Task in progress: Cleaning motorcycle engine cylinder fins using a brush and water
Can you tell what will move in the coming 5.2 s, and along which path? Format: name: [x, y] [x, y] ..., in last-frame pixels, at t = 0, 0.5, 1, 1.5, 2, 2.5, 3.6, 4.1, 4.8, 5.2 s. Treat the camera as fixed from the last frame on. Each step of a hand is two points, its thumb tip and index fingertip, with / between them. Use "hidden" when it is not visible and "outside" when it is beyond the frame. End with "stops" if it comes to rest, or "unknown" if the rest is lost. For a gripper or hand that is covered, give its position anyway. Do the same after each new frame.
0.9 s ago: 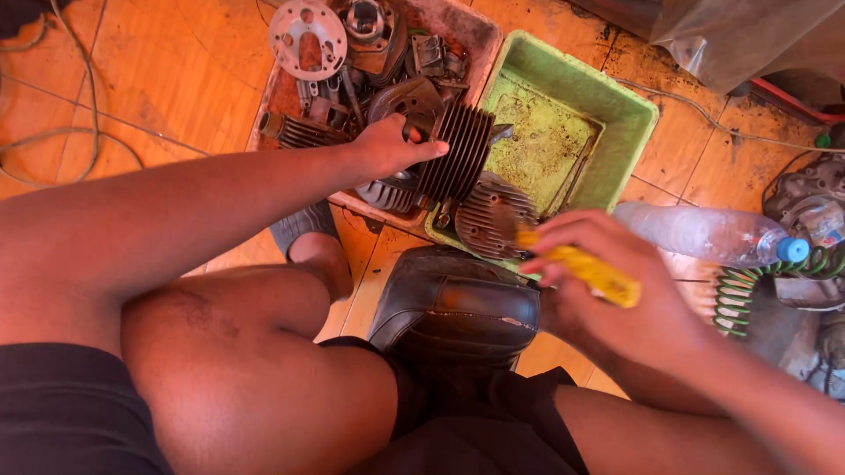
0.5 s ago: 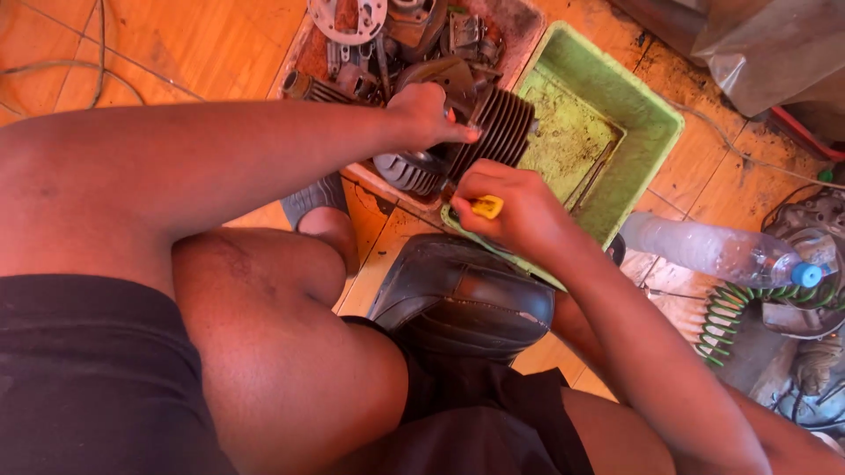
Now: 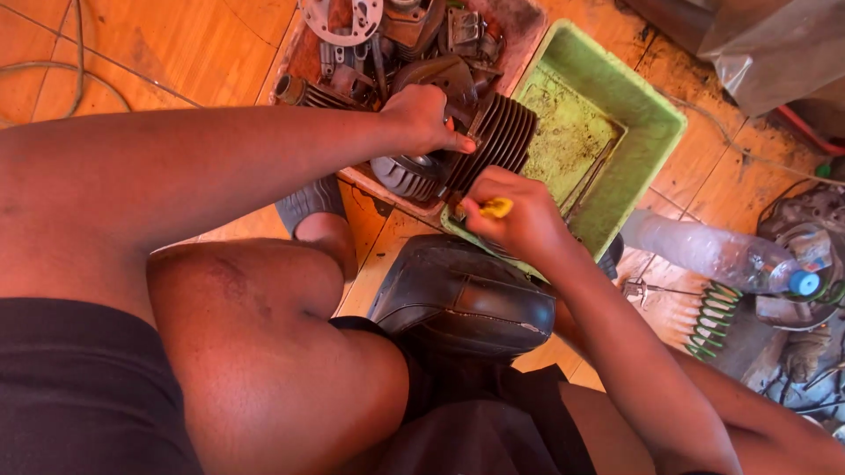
yellow-handled brush: [494, 208] [485, 216] [560, 151] [701, 200] [561, 103] [608, 55] [724, 40] outside outside [656, 313]
black finned engine cylinder: [491, 142] [483, 142] [477, 143] [476, 144] [468, 142] [467, 146] [474, 145] [484, 154] [488, 160] [484, 151]
left hand: [476, 153]/[445, 142] [470, 140]/[434, 130] [459, 140]/[424, 128] [459, 149]/[421, 126] [458, 144]/[429, 131] [454, 145]/[427, 131] [455, 142]/[430, 131] [468, 154]/[437, 135] [472, 145]/[455, 147] [466, 131]/[446, 131]
right hand: [460, 203]/[476, 218] [456, 204]/[469, 218] [577, 147]/[558, 146] [687, 202]/[661, 204] [556, 99]/[548, 105] [610, 47]/[603, 35] outside/[755, 27] outside outside [634, 306]/[624, 279]

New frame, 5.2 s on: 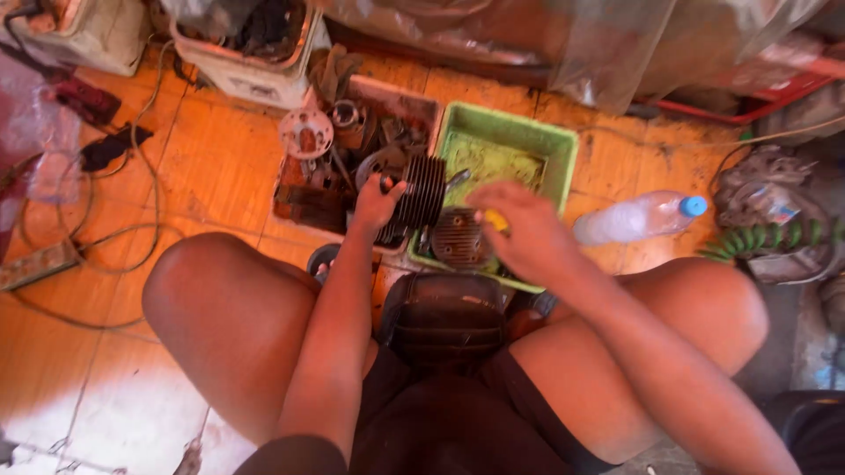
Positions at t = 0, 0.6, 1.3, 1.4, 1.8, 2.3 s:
yellow-handled brush: [494, 219] [432, 183] [435, 164] [433, 172] [428, 169] [434, 166]
black finned engine cylinder: [419, 191] [398, 202] [414, 183] [396, 188] [402, 197] [419, 193]
left hand: [399, 181]/[388, 186] [397, 190]/[374, 191] [389, 195]/[369, 185] [391, 195]/[371, 185] [396, 192]/[381, 191] [414, 191]/[398, 191]
right hand: [478, 219]/[462, 202] [428, 212]/[417, 188] [416, 201]/[416, 195] [419, 204]/[415, 185] [423, 200]/[416, 179] [447, 193]/[421, 175]

